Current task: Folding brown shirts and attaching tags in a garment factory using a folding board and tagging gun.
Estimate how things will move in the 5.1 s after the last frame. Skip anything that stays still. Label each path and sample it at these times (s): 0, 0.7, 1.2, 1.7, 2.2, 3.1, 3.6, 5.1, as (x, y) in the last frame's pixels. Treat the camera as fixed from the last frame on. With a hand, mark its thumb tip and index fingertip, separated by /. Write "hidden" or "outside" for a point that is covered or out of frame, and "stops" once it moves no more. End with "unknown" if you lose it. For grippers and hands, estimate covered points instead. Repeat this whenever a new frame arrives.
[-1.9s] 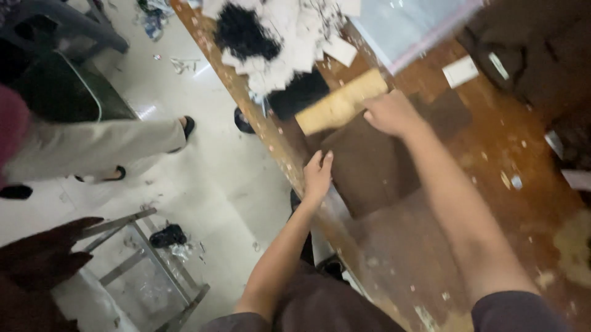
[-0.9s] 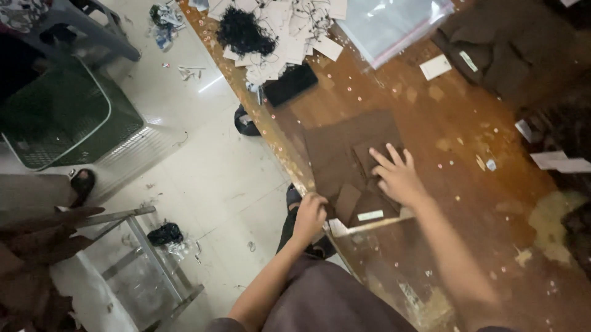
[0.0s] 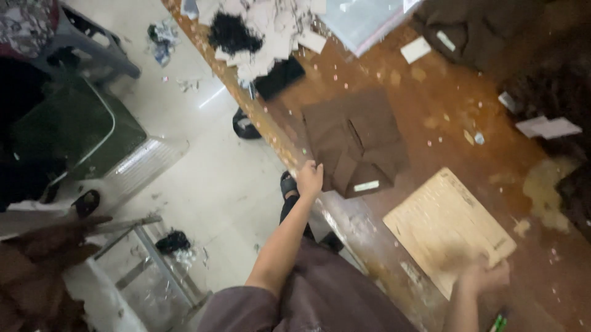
brown shirt: (356, 143) (336, 108) (352, 113) (353, 126) stops
white hang tag: (312, 41) (321, 89) (329, 129) (352, 197) hidden hidden (365, 193) (359, 194)
left hand: (319, 163)/(318, 169) (296, 116)/(294, 119) (308, 137)/(306, 135) (348, 195)/(340, 194) (361, 171)/(358, 167) (350, 143)/(351, 144) (358, 171)/(368, 157) (358, 173)/(369, 157)
right hand: (480, 254)/(485, 253) (298, 29)/(304, 23) (324, 108)/(326, 106) (410, 161)/(412, 161) (368, 179)/(370, 176) (357, 200)/(360, 190) (370, 183)/(371, 180) (366, 175)/(367, 173)

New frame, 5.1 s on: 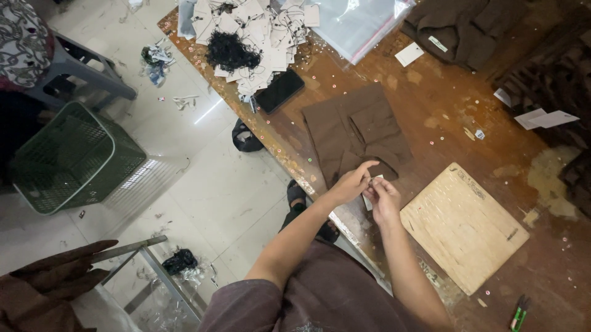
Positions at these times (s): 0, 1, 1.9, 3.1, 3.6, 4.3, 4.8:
brown shirt: (356, 134) (359, 118) (445, 51) hidden hidden hidden (446, 43)
brown shirt: hidden hidden hidden outside outside outside (239, 206)
white hang tag: (368, 200) (344, 133) stops
left hand: (367, 180)/(377, 164) (338, 161)/(336, 144) (419, 35)/(420, 14) (203, 258)/(196, 250) outside outside (163, 284)/(160, 282)
right hand: (373, 181)/(375, 178) (382, 134)/(393, 121) (470, 42)/(485, 43) (239, 263)/(225, 250) outside (38, 249)/(38, 248) (319, 291)/(329, 274)

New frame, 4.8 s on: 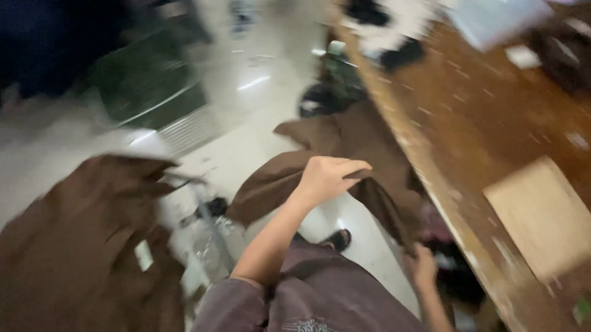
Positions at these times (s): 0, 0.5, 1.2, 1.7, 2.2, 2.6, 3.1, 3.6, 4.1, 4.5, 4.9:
brown shirt: (346, 157) (514, 250) (497, 159) (509, 162) (502, 170) (513, 138) (515, 150) (515, 150) (497, 173) (479, 187) (480, 189)
wooden folding board: (540, 219) (540, 219) (540, 219) (588, 260) outside (573, 297) (455, 93) stops
left hand: (363, 173)/(367, 169) (460, 127)/(454, 129) (486, 75)/(491, 64) (526, 124)/(527, 123) (539, 147)/(542, 137) (501, 71)/(505, 60) (441, 51)/(437, 42) (419, 67)/(419, 57) (380, 112)/(381, 106) (370, 144)/(372, 141) (374, 141)/(374, 139)
right hand: (403, 254)/(415, 241) outside (551, 175)/(569, 185) (590, 273)/outside outside (563, 275)/(563, 277) (473, 115)/(485, 120) (481, 186)/(494, 191) (474, 215)/(464, 211) (465, 214)/(458, 210) (459, 211)/(455, 207)

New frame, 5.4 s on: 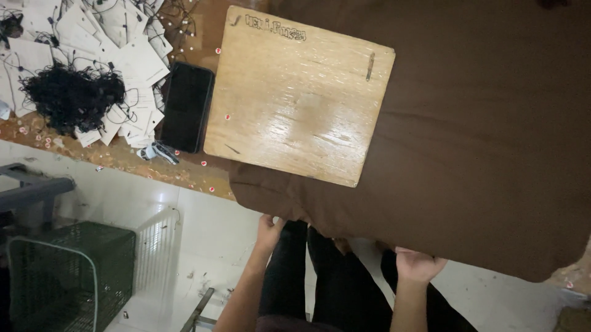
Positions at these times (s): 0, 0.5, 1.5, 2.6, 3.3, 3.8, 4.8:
brown shirt: (443, 152) (441, 155) (470, 138) (456, 84) (489, 101) (455, 87) (466, 116)
left hand: (287, 210)/(285, 203) (285, 214)/(285, 204) (269, 84)/(247, 43) (313, 181)/(324, 149) (319, 133)/(317, 113) outside (292, 87)/(293, 83)
right hand: (452, 253)/(444, 230) (445, 240)/(440, 219) (584, 236)/(580, 233) outside outside outside outside

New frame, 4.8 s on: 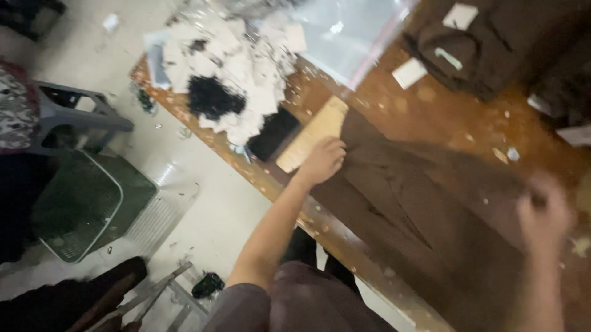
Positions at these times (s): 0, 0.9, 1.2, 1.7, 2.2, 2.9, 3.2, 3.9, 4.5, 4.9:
brown shirt: (434, 217) (406, 201) (407, 210) (410, 223) (390, 214) (369, 199) (340, 177) (358, 197) (369, 201) (370, 196)
wooden folding board: (312, 132) (312, 132) (312, 132) (312, 132) (312, 132) (312, 132) (312, 132) (391, 258) (402, 240) (465, 253)
left hand: (342, 158)/(343, 156) (332, 187)/(336, 167) (372, 217)/(379, 198) outside/(480, 312) (439, 301)/(436, 298) (382, 265)/(373, 250) (293, 179)/(289, 181) (306, 246)/(310, 246) (341, 247)/(330, 235) (339, 236)/(334, 231)
right hand: (518, 202)/(524, 185) (365, 158)/(381, 141) (401, 182)/(418, 167) (519, 281)/(542, 275) (492, 255)/(487, 246) (401, 213)/(394, 205) (312, 139)/(309, 127) (412, 172)/(405, 173) (403, 251)/(401, 254) (504, 318)/(510, 319)

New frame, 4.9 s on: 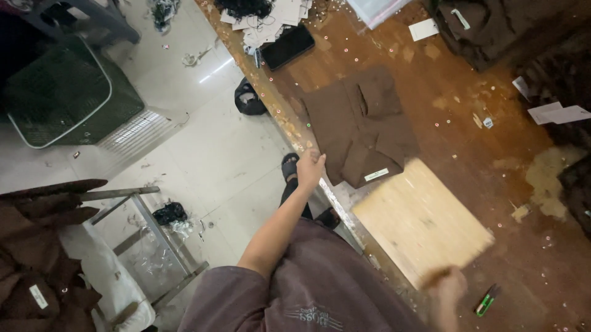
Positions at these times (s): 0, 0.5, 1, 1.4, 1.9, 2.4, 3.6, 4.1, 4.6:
brown shirt: (360, 127) (338, 99) (317, 70) (313, 76) (344, 138) (355, 152) stops
wooden folding board: (423, 221) (455, 193) stops
white hang tag: outside outside outside outside (376, 133) (355, 182) (365, 217) (410, 214) (393, 213)
left hand: (323, 154)/(318, 153) (301, 112)/(293, 115) (283, 89)/(274, 92) (283, 92)/(274, 95) (311, 157)/(306, 157) (349, 181)/(347, 175) (364, 187)/(372, 182) (365, 197)/(367, 194) (366, 199)/(363, 199)
right hand: (441, 277)/(445, 278) (356, 96)/(367, 97) outside outside (387, 126)/(390, 127) (367, 174)/(371, 170) (389, 210)/(386, 213) (372, 203)/(374, 200) (366, 202)/(372, 201)

